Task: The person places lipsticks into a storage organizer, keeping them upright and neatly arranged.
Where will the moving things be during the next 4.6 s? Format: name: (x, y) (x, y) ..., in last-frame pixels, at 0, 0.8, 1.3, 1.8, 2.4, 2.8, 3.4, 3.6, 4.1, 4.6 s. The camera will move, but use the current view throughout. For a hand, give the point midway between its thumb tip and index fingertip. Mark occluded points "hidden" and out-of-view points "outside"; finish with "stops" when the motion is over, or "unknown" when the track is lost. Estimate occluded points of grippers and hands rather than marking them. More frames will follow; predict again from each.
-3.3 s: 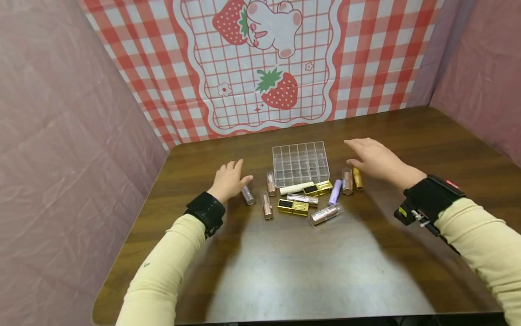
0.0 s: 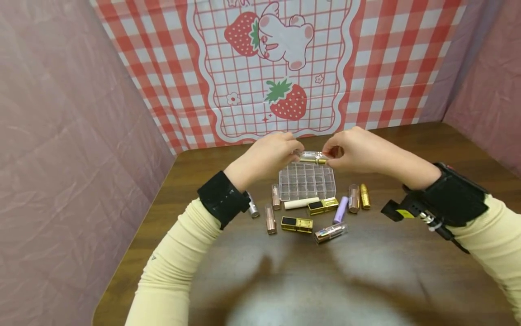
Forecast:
clear-capped silver and gold lipstick: (312, 158) (307, 134) (306, 126) (303, 124) (299, 125) (290, 132) (281, 153) (282, 154) stops
left hand: (305, 157) (298, 136) (298, 128) (295, 125) (293, 118) (290, 125) (282, 147) (284, 148) (287, 152) (285, 153)
right hand: (330, 160) (327, 137) (323, 128) (317, 125) (312, 131) (322, 132) (325, 135) (326, 136) stops

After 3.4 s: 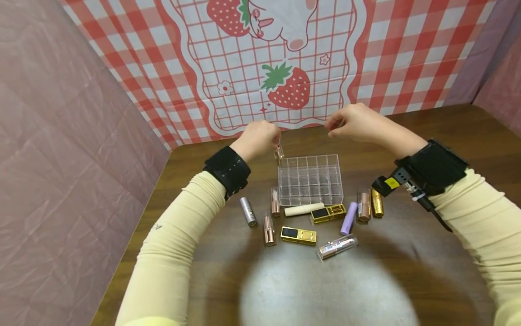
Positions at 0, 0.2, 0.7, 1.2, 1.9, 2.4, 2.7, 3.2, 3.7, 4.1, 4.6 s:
left hand: (280, 146) (282, 148) (286, 152) (284, 153) (285, 150) (279, 143) (277, 147) (286, 173) (294, 189) (297, 203) (296, 203)
right hand: (331, 132) (332, 133) (334, 135) (333, 137) (335, 134) (342, 132) (350, 142) (355, 180) (351, 227) (359, 244) (359, 248)

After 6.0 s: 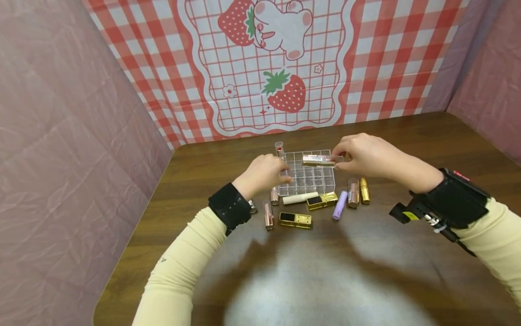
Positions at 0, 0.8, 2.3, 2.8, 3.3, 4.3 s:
clear-capped silver and gold lipstick: (319, 160) (311, 136) (290, 148) stops
left hand: (296, 177) (288, 173) (282, 180) stops
right hand: (338, 165) (328, 139) (294, 141) (290, 148) (290, 147) (351, 134)

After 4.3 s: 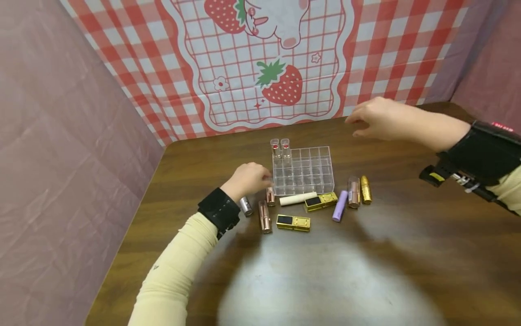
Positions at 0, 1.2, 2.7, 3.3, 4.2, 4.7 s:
round gold lipstick: (366, 189) (366, 190) (381, 177) (390, 153) (336, 140) (306, 136)
right hand: (353, 132) (372, 185) (388, 176) (399, 152) (352, 138) (318, 137)

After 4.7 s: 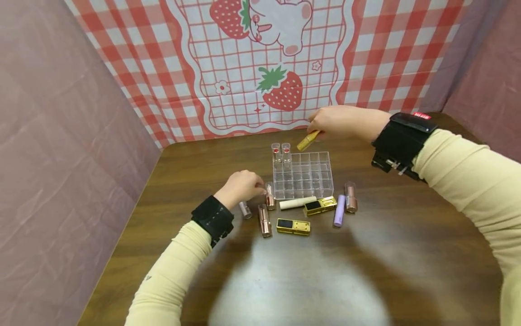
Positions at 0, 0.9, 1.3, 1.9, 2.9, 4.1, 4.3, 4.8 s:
round gold lipstick: (308, 140) (296, 150) (296, 155) stops
round silver lipstick: (245, 210) (245, 210) (245, 210) (245, 210) (245, 210) (248, 204) (248, 203) (247, 199)
left hand: (270, 190) (265, 190) (264, 190) (261, 189) (248, 186) (249, 198) (249, 199) (245, 193)
right hand: (320, 141) (300, 150) (300, 152) (300, 153) (320, 133) (362, 185) stops

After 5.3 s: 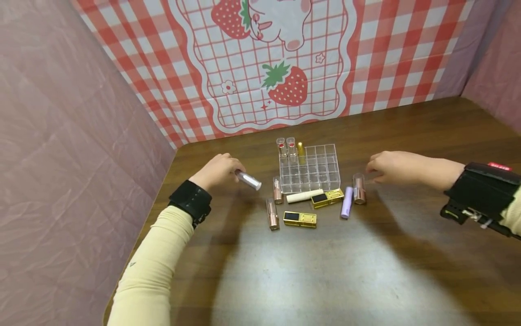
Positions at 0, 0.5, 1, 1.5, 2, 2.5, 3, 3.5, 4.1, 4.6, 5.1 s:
round silver lipstick: (248, 180) (259, 159) (292, 137) (307, 135) (314, 141) (315, 145) (314, 149) stops
left hand: (246, 176) (255, 159) (287, 137) (306, 130) (316, 138) (316, 140) (318, 135) (316, 136) stops
right hand: (374, 180) (377, 181) (382, 180) (393, 182) (400, 184) (400, 187) (400, 187) (397, 187) stops

